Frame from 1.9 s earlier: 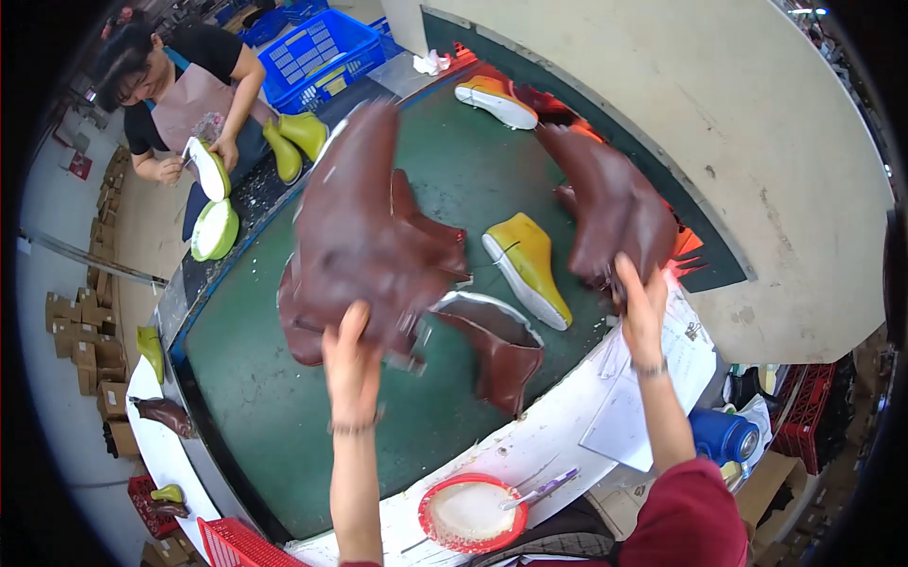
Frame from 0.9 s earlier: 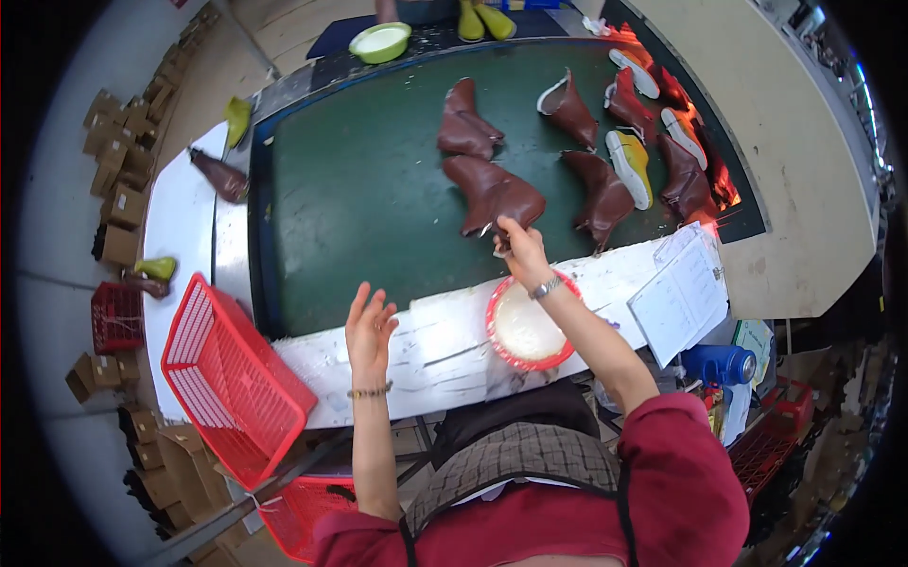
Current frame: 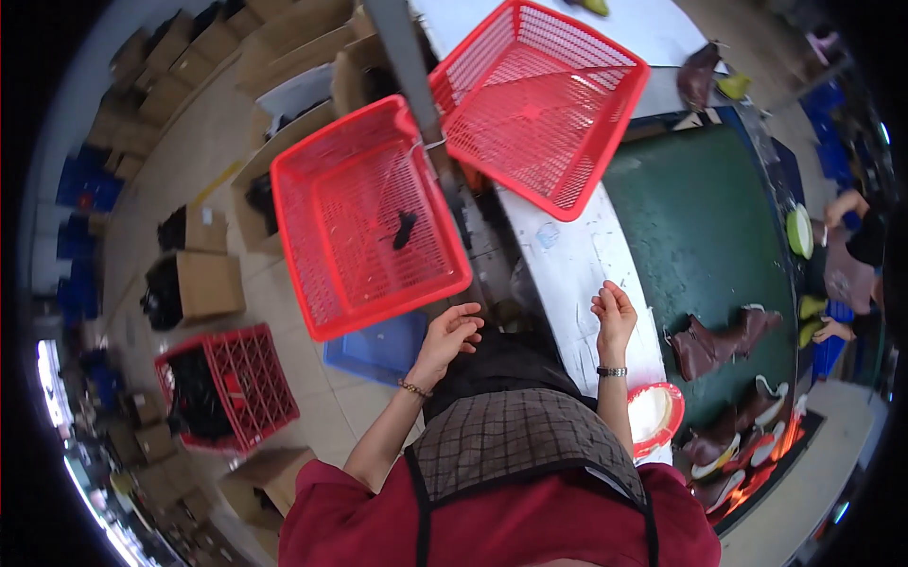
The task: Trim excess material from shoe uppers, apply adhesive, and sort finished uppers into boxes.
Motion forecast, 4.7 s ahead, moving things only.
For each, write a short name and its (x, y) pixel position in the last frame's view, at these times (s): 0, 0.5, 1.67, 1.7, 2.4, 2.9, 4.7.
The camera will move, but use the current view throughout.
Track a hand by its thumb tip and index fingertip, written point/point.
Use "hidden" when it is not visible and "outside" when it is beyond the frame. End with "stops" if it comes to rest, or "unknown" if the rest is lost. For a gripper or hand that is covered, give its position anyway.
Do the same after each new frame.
red plastic basket with a black scrap: (369, 215) (369, 215) (360, 219) (358, 220) (274, 184) (374, 202) (370, 195)
red plastic basket: (539, 106) (539, 106) (552, 178) (549, 177) (566, 150) stops
blue perforated plastic basket: hidden hidden hidden hidden (415, 259) (311, 344) hidden
left hand: (473, 324)/(477, 309) (388, 345)/(392, 338) (295, 319)/(291, 308) (287, 320)/(284, 309) (322, 302)/(320, 284) (296, 417)/(288, 407) (219, 329)/(219, 321)
right hand: (604, 290)/(605, 283) (556, 247)/(551, 243) (645, 195)/(655, 180) (634, 187)/(649, 171) (278, 266)/(289, 234) (429, 277)/(426, 262) (291, 226)/(297, 228)

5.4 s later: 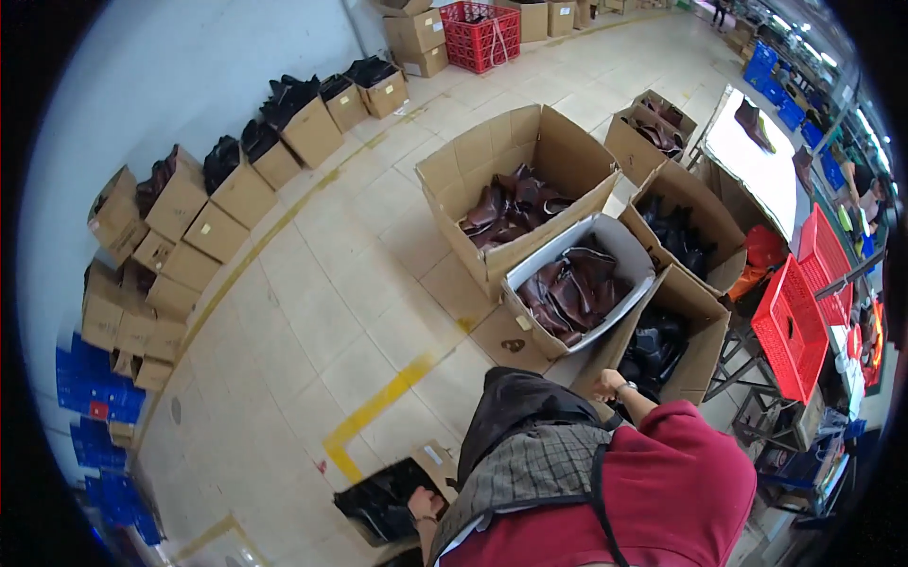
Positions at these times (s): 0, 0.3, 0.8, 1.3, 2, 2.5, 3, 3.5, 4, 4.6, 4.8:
cardboard box of brown boot uppers: (645, 146) (645, 146) (645, 146) (645, 146) (645, 146) (645, 146) (645, 146) (645, 146) (636, 144) (597, 102) (576, 62)
stack of brown uppers with black elastic panels: hidden hidden hidden hidden hidden hidden (665, 119) (665, 119) (664, 123) (627, 75) (605, 28)
left hand: (449, 496)/(446, 484) (362, 379)/(357, 373) (352, 273)/(357, 275) (321, 162)/(323, 162) (409, 100)/(412, 103) (483, 50)/(484, 53) (569, 48)/(573, 53) (644, 84)/(646, 89) (683, 138)/(692, 143) (639, 85)/(639, 86) (619, 41)/(620, 44)
right hand: (591, 389)/(593, 392) (567, 370)/(573, 372) (460, 182)/(462, 182) (447, 186)/(456, 189) (484, 99)/(493, 106) (524, 98)/(526, 105) (580, 95)/(579, 101) (616, 94)/(607, 94) (599, 123)/(596, 124) (551, 89)/(542, 88) (524, 46)/(512, 49)

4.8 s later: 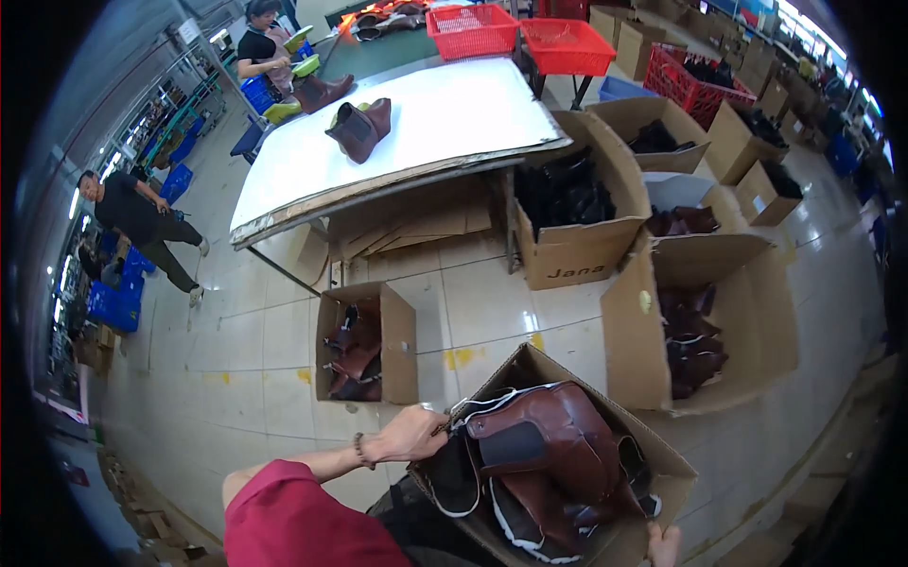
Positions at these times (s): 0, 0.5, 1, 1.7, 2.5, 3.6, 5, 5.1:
cardboard box of brown boot uppers: (553, 465) (711, 503) (826, 459) (854, 362) (842, 218) (719, 62) outside (527, 4)
stack of brown uppers with black elastic panels: (546, 439) (732, 525) (850, 439) (864, 345) (841, 199) (708, 55) (524, 3) (513, 7)
left hand: (446, 432)/(442, 429) (647, 519)/(660, 500) (819, 407)/(825, 394) (850, 344)/(850, 332) (834, 200)/(830, 191) (711, 55)/(704, 52) outside outside/(534, 2)
right hand: (647, 525)/(658, 529) outside unknown

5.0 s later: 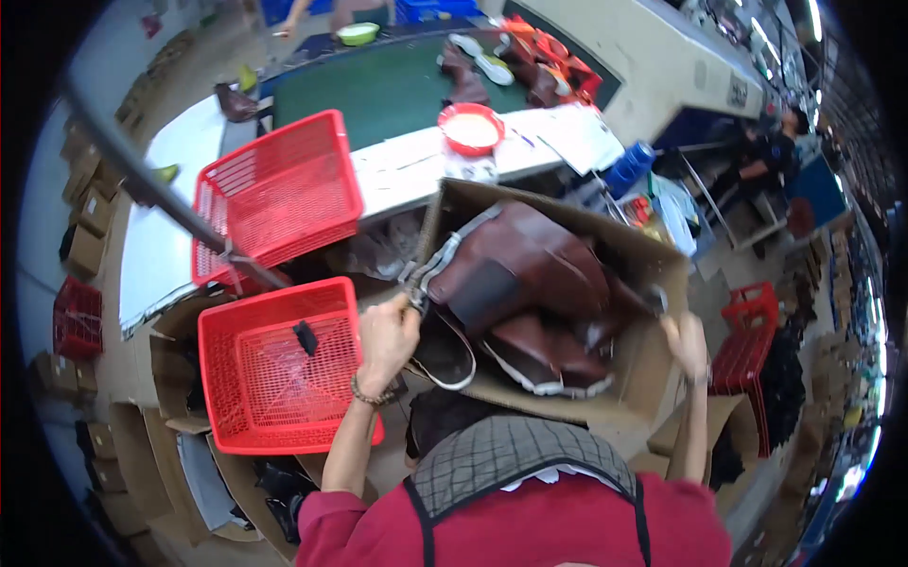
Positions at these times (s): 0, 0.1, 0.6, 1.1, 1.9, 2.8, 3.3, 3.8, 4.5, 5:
cardboard box of brown boot uppers: (546, 301) (534, 274) (531, 237) (541, 242) stops
stack of brown uppers with black elastic panels: (514, 266) (503, 244) (503, 226) (517, 226) (517, 226) (517, 226) (517, 226) (528, 218) (538, 218) (542, 197)
left hand: (409, 308)/(409, 307) (415, 290)/(412, 294) (476, 220)/(457, 176) (388, 61)/(369, 54) (332, 120)/(298, 114) (268, 95)/(270, 95) (273, 94)/(269, 91) (512, 251)/(498, 182) (535, 216)/(522, 172) (531, 200)/(502, 156)
right hand: (661, 318)/(671, 326) (647, 265)/(660, 271) (631, 220)/(632, 210) (582, 268)/(579, 265) (572, 254)/(568, 264) (572, 259)/(569, 266) (572, 256)/(569, 261) (564, 256)/(562, 268) (549, 251)/(565, 246) (549, 216)/(553, 206)

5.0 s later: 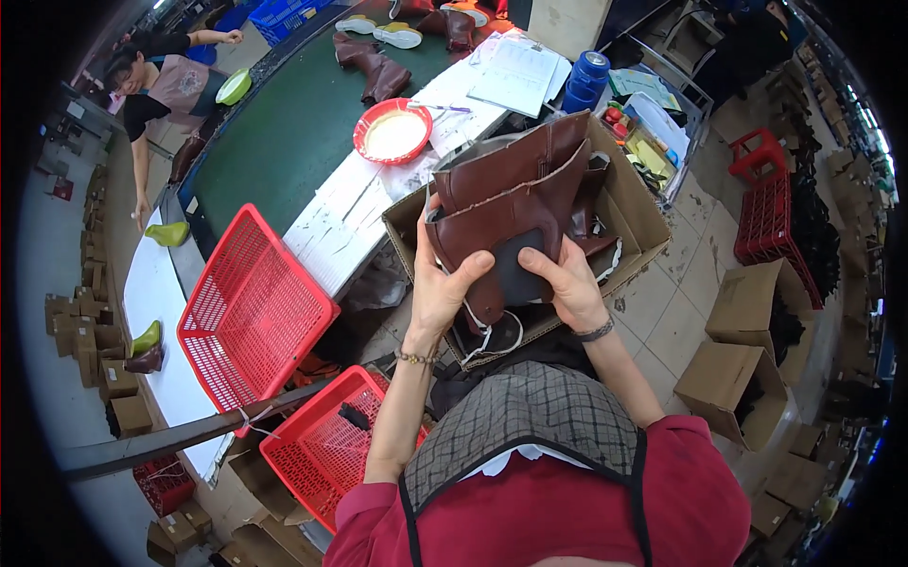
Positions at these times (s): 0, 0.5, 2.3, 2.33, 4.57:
stack of brown uppers with black elastic panels: (508, 210) (542, 187) (184, 384) stops
left hand: (496, 257)/(437, 195) (444, 286)/(446, 275) (206, 416)/(217, 402) (205, 423)/(214, 410) unknown
right hand: (526, 255)/(525, 220) (555, 226)/(557, 203) (607, 233)/(604, 222) (610, 236)/(607, 226) (549, 261)/(542, 233)

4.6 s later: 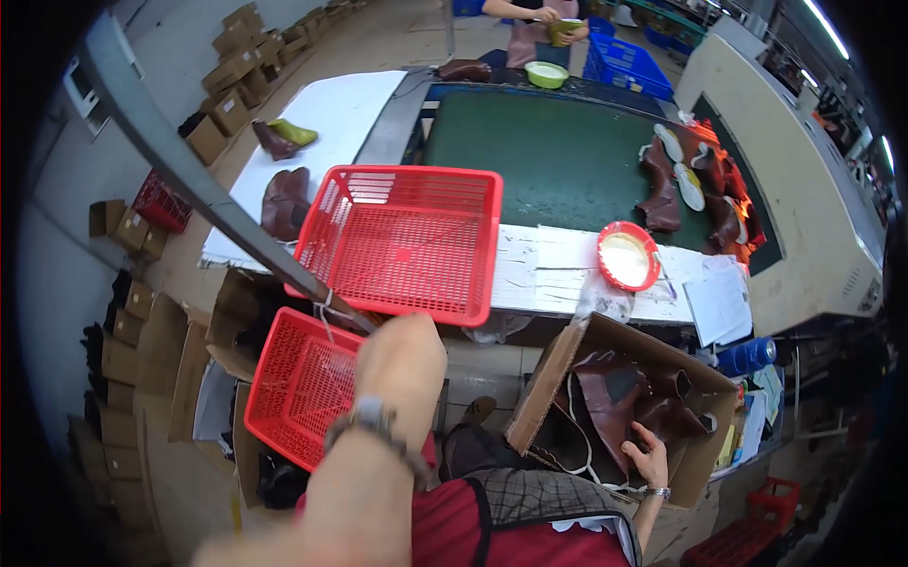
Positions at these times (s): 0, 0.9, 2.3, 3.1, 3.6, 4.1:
cardboard box of brown boot uppers: (627, 408) (627, 408) (627, 408) (627, 408) (627, 408) (617, 431)
brown boot upper with white lining: (610, 397) (610, 397) (627, 398) (529, 297) (435, 235) (493, 258)
bunch of brown boot uppers: hidden hidden (602, 454) (721, 379) (465, 286) (465, 286)
right hand: (623, 450)/(636, 428) (624, 454)/(639, 432) (597, 430)/(618, 421) (720, 431)/(723, 404) (486, 264)/(499, 248) (678, 449)/(696, 444)

